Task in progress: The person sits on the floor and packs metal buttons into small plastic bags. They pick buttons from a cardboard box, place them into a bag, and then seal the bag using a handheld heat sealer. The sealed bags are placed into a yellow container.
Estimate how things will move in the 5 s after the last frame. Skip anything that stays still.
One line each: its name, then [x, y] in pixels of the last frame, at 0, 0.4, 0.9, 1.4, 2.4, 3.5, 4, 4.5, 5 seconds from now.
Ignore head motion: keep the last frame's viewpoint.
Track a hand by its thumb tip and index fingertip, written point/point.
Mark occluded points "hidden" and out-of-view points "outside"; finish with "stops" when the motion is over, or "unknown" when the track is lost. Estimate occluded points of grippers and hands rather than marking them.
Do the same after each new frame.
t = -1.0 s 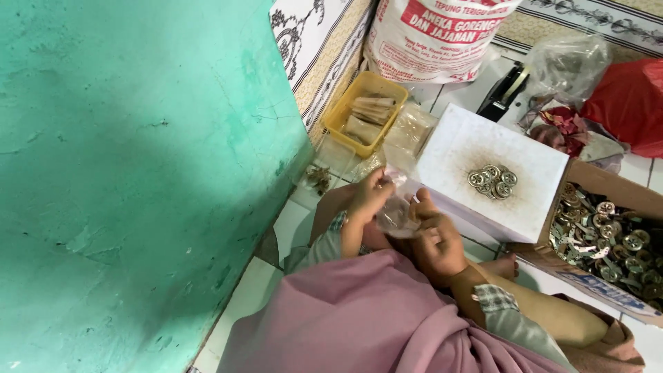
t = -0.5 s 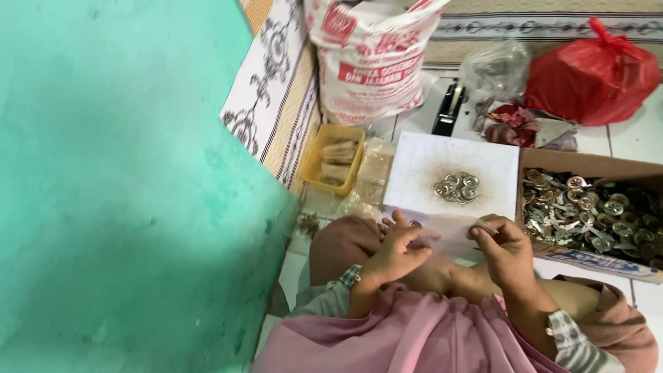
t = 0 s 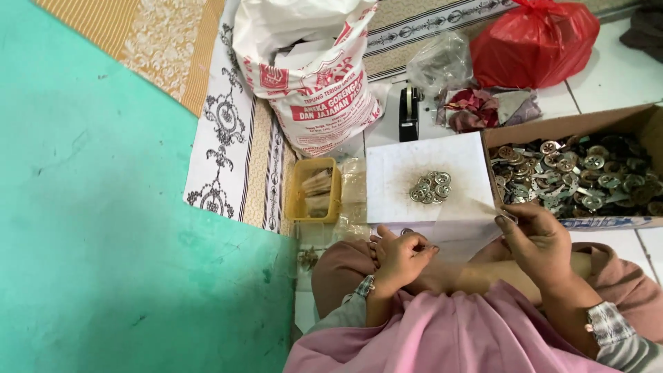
small clear plastic bag: [461, 227] [453, 228] [444, 226] [435, 231] [398, 178] [402, 184] [399, 192] [401, 173] [412, 187]
left hand: [435, 248]/[426, 251] [441, 230]/[436, 220] [436, 222]/[439, 225] [434, 247]/[429, 249] [391, 191]/[390, 194] [391, 197]/[394, 195] [388, 188]/[389, 189] [392, 190]/[395, 185] [396, 183]/[396, 181]
right hand: [501, 220]/[505, 210] [477, 218]/[479, 216] [457, 247]/[452, 232] [446, 243]/[443, 224] [444, 181]/[446, 173] [441, 185]/[441, 175] [441, 160]/[442, 153] [452, 145]/[450, 138] [439, 193]/[444, 184]

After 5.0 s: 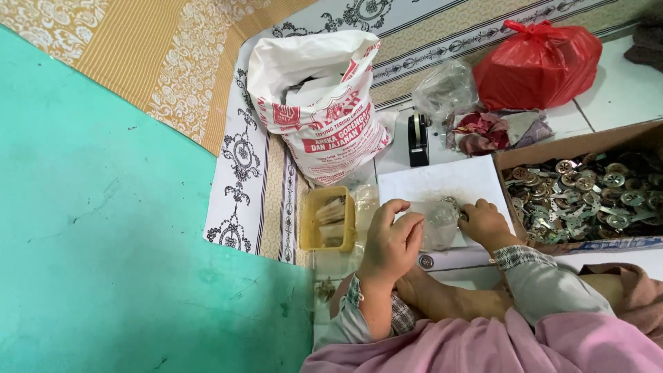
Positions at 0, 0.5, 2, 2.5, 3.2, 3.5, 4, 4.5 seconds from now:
small clear plastic bag: [436, 223] [431, 222] [433, 237] [447, 237] [432, 237] [428, 238] [429, 240] [441, 244]
round metal button: hidden hidden hidden hidden hidden hidden [456, 211] [435, 219]
left hand: [419, 218]/[419, 217] [419, 219]/[418, 219] [416, 225]/[416, 225] [428, 226]/[428, 225] [408, 229]/[410, 230] [410, 231]/[410, 231] [412, 232]/[410, 232] [426, 230]/[426, 227]
right hand: [460, 219]/[465, 209] [468, 182]/[474, 172] [470, 198]/[474, 190] [448, 211]/[447, 203] [436, 224]/[448, 218] [437, 224]/[451, 216] [451, 218]/[455, 209] [440, 215]/[436, 209]

